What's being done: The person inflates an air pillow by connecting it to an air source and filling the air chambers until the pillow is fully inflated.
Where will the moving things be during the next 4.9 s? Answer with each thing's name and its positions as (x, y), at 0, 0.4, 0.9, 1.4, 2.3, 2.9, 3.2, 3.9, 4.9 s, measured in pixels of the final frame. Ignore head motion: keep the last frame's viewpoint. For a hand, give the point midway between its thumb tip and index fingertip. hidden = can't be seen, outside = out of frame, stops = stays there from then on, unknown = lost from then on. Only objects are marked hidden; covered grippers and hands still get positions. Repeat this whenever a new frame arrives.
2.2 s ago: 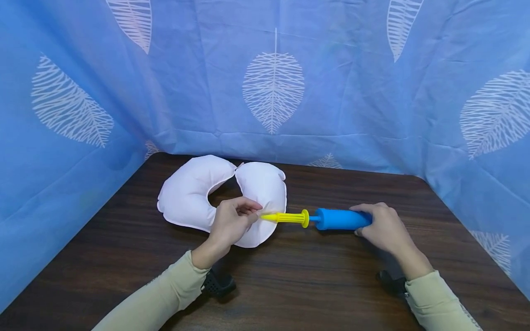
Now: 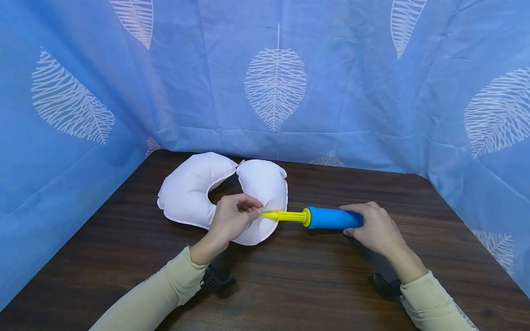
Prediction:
blue and yellow hand pump: (324, 218) (337, 217) (343, 218) (332, 217) (338, 217) (326, 218) (327, 221) (341, 220) (354, 220)
right hand: (348, 219) (370, 218) (376, 216) (365, 217) (373, 216) (359, 218) (359, 221) (375, 219) (393, 218)

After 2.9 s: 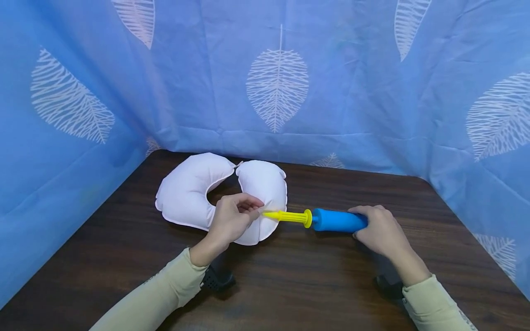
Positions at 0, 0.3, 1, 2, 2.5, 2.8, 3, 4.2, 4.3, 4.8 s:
blue and yellow hand pump: (327, 221) (329, 223) (342, 223) (355, 223) (326, 222) (328, 223) (339, 222) (342, 221) (350, 222) (328, 222)
right hand: (361, 221) (361, 224) (377, 222) (395, 221) (353, 223) (358, 224) (375, 223) (377, 222) (387, 221) (357, 223)

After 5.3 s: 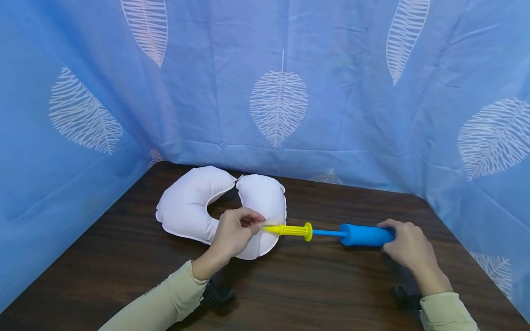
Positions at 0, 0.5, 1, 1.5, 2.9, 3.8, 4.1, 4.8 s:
blue and yellow hand pump: (349, 234) (337, 234) (340, 235) (337, 235) (328, 234) (326, 235) (344, 236) (326, 235)
right hand: (388, 235) (371, 234) (376, 235) (372, 235) (362, 234) (354, 237) (381, 235) (355, 236)

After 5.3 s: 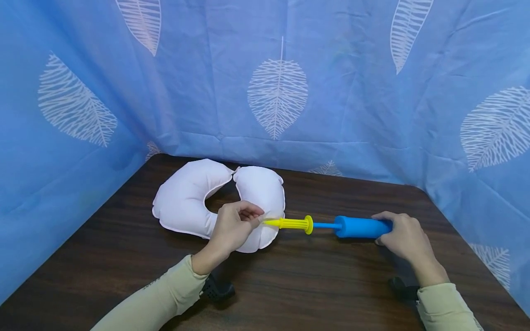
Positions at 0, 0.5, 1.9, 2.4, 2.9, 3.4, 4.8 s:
blue and yellow hand pump: (344, 227) (327, 227) (339, 229) (333, 227) (348, 227) (325, 228) (351, 228)
right hand: (383, 228) (360, 229) (376, 230) (369, 228) (386, 228) (356, 229) (389, 227)

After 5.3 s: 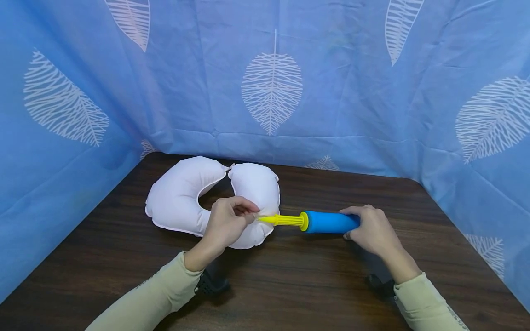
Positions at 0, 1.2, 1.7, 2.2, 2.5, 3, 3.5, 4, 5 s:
blue and yellow hand pump: (320, 222) (320, 221) (320, 221) (317, 223) (317, 223) (319, 224) (369, 213) (368, 221) (383, 224)
left hand: (262, 212) (264, 215) (270, 220) (264, 224) (265, 223) (268, 226) (253, 216) (259, 222) (261, 218)
right hand: (351, 223) (315, 221) (312, 221) (308, 223) (301, 224) (305, 225) (352, 209) (352, 218) (364, 212)

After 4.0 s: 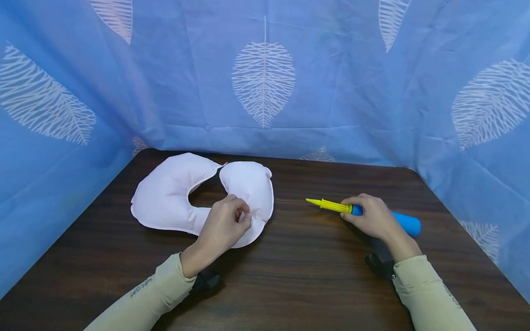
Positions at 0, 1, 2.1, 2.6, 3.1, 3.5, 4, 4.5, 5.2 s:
blue and yellow hand pump: (363, 212) (378, 215) (395, 225) stops
right hand: (348, 210) (359, 203) (365, 188) (306, 201) (275, 211) (268, 212) (263, 213) stops

